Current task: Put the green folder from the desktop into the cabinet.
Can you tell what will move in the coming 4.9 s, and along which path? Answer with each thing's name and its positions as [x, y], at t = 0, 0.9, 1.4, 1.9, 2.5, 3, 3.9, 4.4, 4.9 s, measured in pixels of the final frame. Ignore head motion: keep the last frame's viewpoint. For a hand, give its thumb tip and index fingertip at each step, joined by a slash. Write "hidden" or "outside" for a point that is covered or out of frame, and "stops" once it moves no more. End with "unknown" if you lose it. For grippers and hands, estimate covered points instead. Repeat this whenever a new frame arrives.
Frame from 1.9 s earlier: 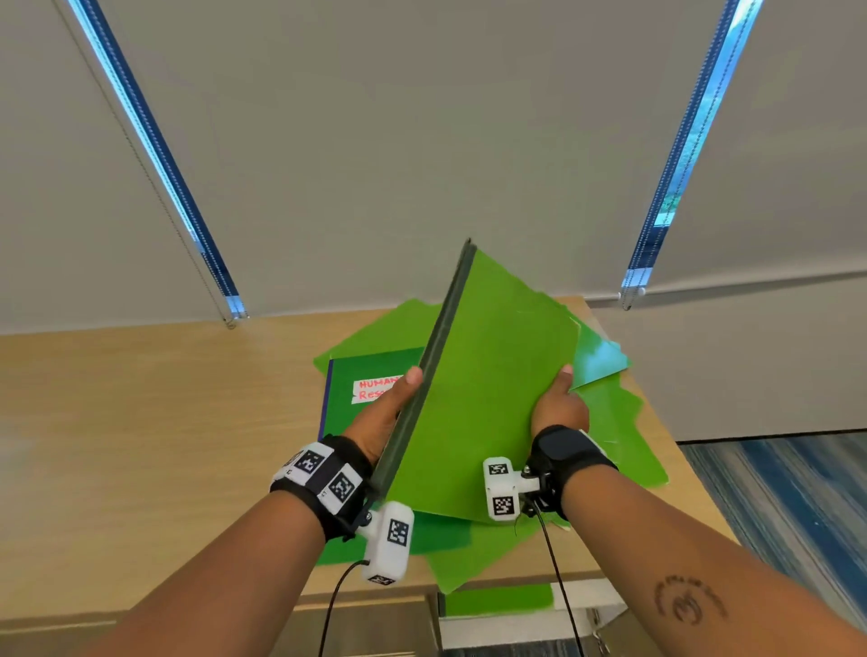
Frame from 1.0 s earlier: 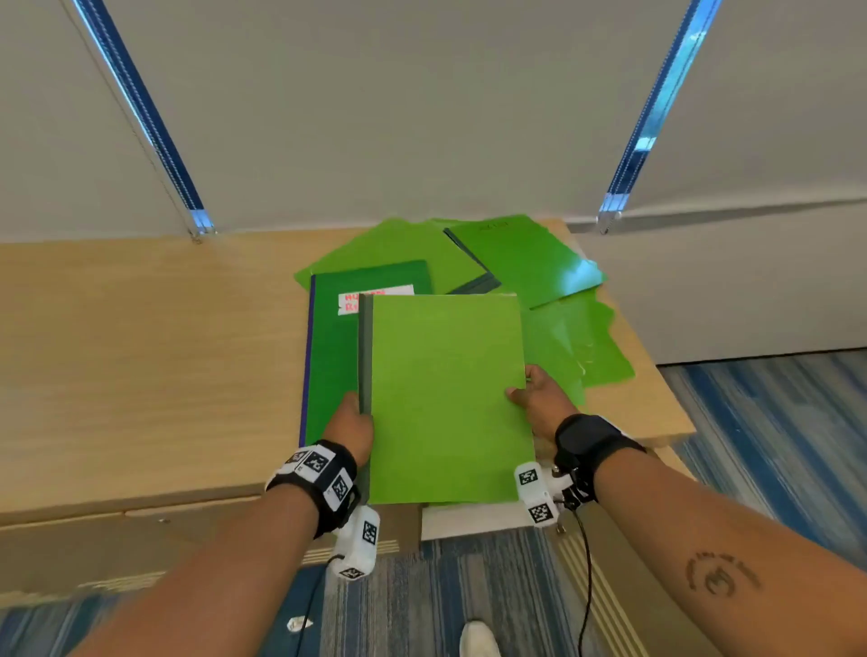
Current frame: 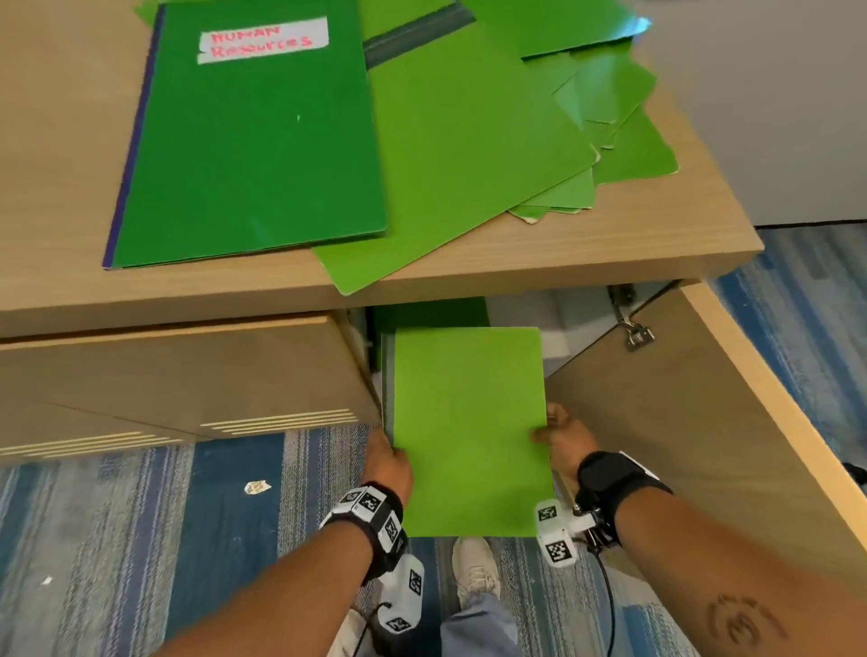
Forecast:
lime green folder with grey spine: [467, 431] [432, 346] [430, 347] [434, 340] [391, 343] stops
dark green Human Resources folder: [251, 135] [251, 135] [251, 135] [251, 135] [251, 135] [294, 153] [387, 216] [481, 380] [491, 406]
left hand: [394, 449]/[397, 433] [412, 405]/[407, 360] [422, 387]/[407, 345] [419, 363]/[407, 312] [273, 133]/[232, 112] [192, 178]/[137, 169] [244, 257]/[256, 253] [392, 444]/[400, 417] [420, 443]/[423, 430]
right hand: [533, 441]/[528, 417] [486, 310]/[480, 321] [461, 326]/[468, 333] [437, 355]/[445, 328] [353, 115]/[359, 125] [350, 149]/[383, 124] [505, 272]/[501, 246] [575, 452]/[563, 421] [552, 459]/[544, 436]

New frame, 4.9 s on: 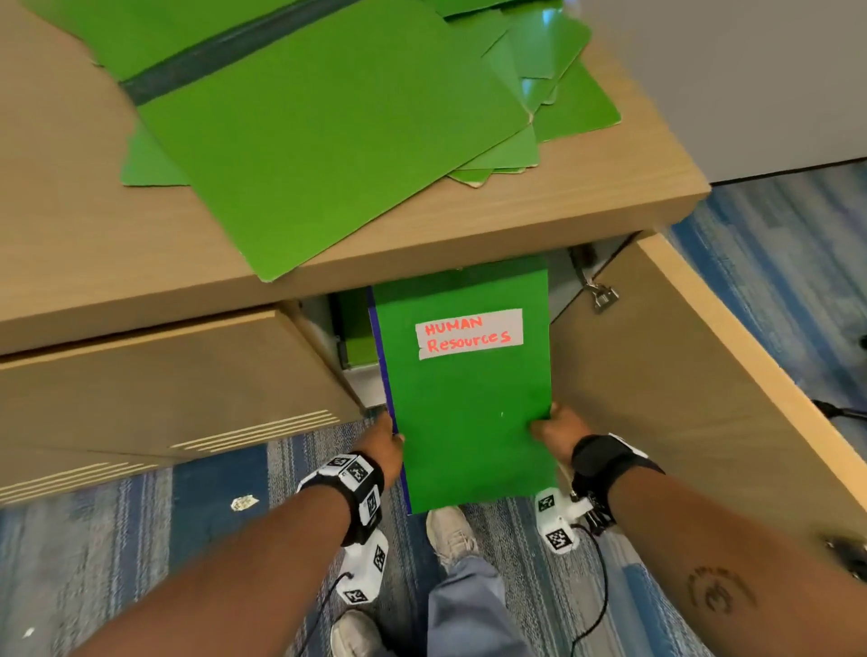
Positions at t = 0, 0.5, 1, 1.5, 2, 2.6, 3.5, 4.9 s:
dark green Human Resources folder: [467, 386] [426, 348] [428, 338] [416, 332] [416, 327] [377, 286] stops
lime green folder with wide grey spine: [312, 108] [312, 108] [312, 108] [312, 108] [312, 108] [312, 108] [337, 134] [378, 253]
left hand: [399, 432]/[400, 419] [414, 385]/[375, 329] [382, 371]/[382, 322] [392, 356]/[386, 320] [420, 354]/[396, 316] [379, 227]/[339, 143] outside/[241, 3] [126, 298]/[147, 256]
right hand: [533, 431]/[523, 409] [482, 343]/[471, 327] [465, 309]/[458, 316] [448, 302]/[442, 312] [426, 319]/[433, 317] [399, 174]/[395, 184] [491, 67]/[474, 31] [459, 248]/[454, 232]

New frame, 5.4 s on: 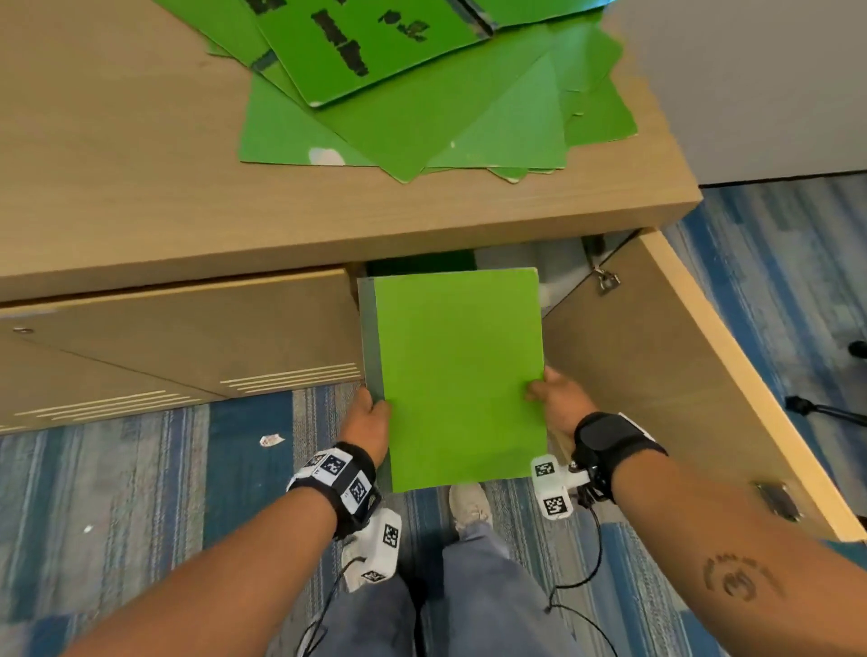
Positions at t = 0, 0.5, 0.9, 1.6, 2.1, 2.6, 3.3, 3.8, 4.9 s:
lime green folder with wide grey spine: [457, 379] [462, 308] [436, 294] [433, 299] [424, 282] stops
green Task List folder: [379, 38] [379, 38] [379, 38] [379, 38] [379, 38] outside outside outside [494, 361]
left hand: [383, 406]/[386, 405] [417, 320]/[395, 300] [420, 354]/[390, 331] [427, 337]/[402, 309] [390, 242]/[389, 209] [321, 58]/[325, 42] outside/[260, 5] outside/[243, 10] [406, 403]/[406, 385]
right hand: [528, 398]/[512, 382] [523, 337]/[521, 314] [490, 291]/[487, 280] [465, 305]/[471, 283] [449, 218]/[436, 209] outside/[465, 22] [482, 4]/[474, 4] [316, 69]/[332, 99] [562, 418]/[557, 389]

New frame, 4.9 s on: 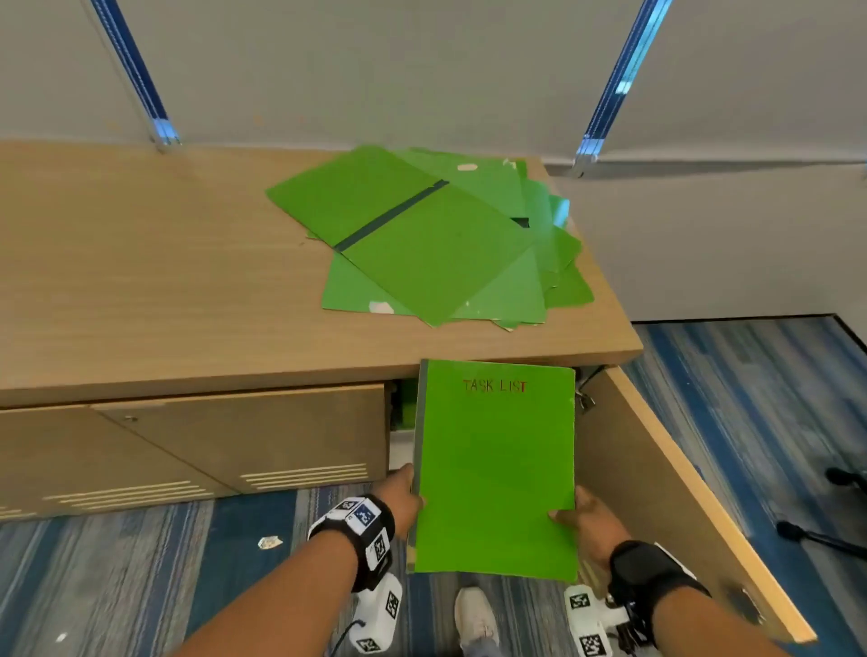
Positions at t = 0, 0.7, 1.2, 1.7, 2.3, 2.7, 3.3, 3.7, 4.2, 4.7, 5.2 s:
green Task List folder: [496, 467] [468, 422] [435, 407] [433, 411] [431, 402] stops
lime green folder with narrow grey spine: [396, 228] [396, 228] [396, 228] [396, 228] [396, 228] [396, 228] [393, 265] [415, 252] [357, 295] [451, 468] [483, 475]
left hand: [423, 501]/[423, 486] [430, 456]/[415, 440] [422, 452]/[404, 437] [438, 435]/[426, 420] [410, 347]/[417, 340] [420, 333]/[410, 294] [386, 220]/[341, 214] [338, 170]/[346, 198] [264, 316]/[277, 295] [388, 495]/[390, 480] [433, 479]/[431, 457]
right hand: [551, 521]/[547, 495] [515, 436]/[512, 419] [478, 391]/[476, 390] [459, 399]/[470, 401] [464, 333]/[460, 328] [450, 288]/[455, 300] [498, 284]/[490, 263] [471, 278]/[463, 273] [416, 316]/[418, 295] [522, 497]/[511, 467] [543, 500]/[535, 478]

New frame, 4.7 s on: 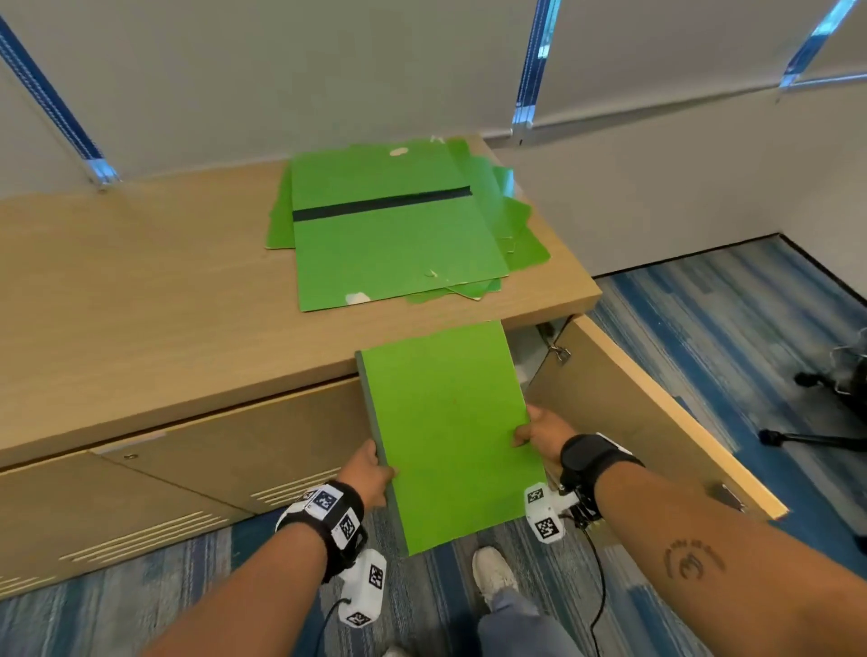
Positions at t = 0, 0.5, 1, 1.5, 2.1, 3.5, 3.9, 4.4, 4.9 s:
lime green folder with narrow grey spine: [450, 436] [483, 437] [448, 397] [430, 398] [426, 393] hidden hidden [423, 379] [423, 379]
scuffed pale green folder with black spine: [390, 217] [390, 217] [390, 217] [390, 217] [390, 217] [388, 229] [386, 217] [329, 232] [351, 267]
left hand: [394, 468]/[393, 455] [436, 451]/[429, 431] [425, 448]/[419, 444] [428, 422]/[403, 413] [437, 418]/[407, 405] [356, 293]/[346, 278] [308, 232]/[282, 201] [246, 164]/[236, 130] [242, 235]/[245, 220]
right hand: [516, 445]/[502, 421] [540, 448]/[529, 430] [493, 377]/[486, 365] [468, 387]/[466, 372] [450, 380]/[459, 372] [464, 255]/[508, 235] [464, 217]/[458, 191] [414, 176]/[400, 160] [430, 227]/[450, 205]

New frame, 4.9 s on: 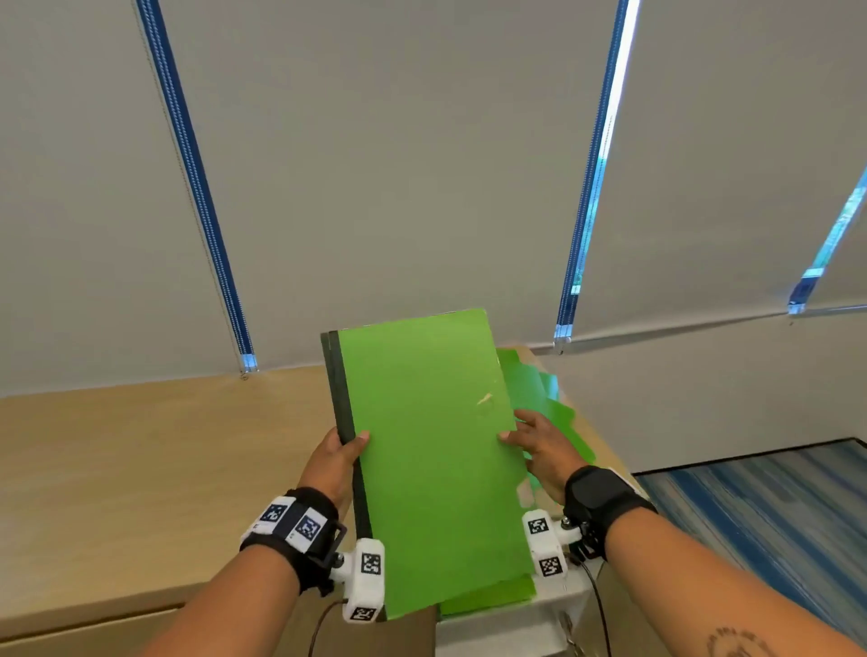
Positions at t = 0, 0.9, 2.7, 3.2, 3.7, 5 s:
scuffed pale green folder with black spine: [431, 461] outside hidden [484, 576] stops
green folder with dark striped spine: [363, 414] [363, 414] [363, 414] [363, 414] [363, 414] [414, 468]
left hand: [370, 439]/[370, 427] outside [469, 618]/[471, 611] [466, 563]/[469, 555] [423, 475]/[424, 472] [419, 463]/[409, 466]
right hand: [497, 440]/[510, 421] outside unknown

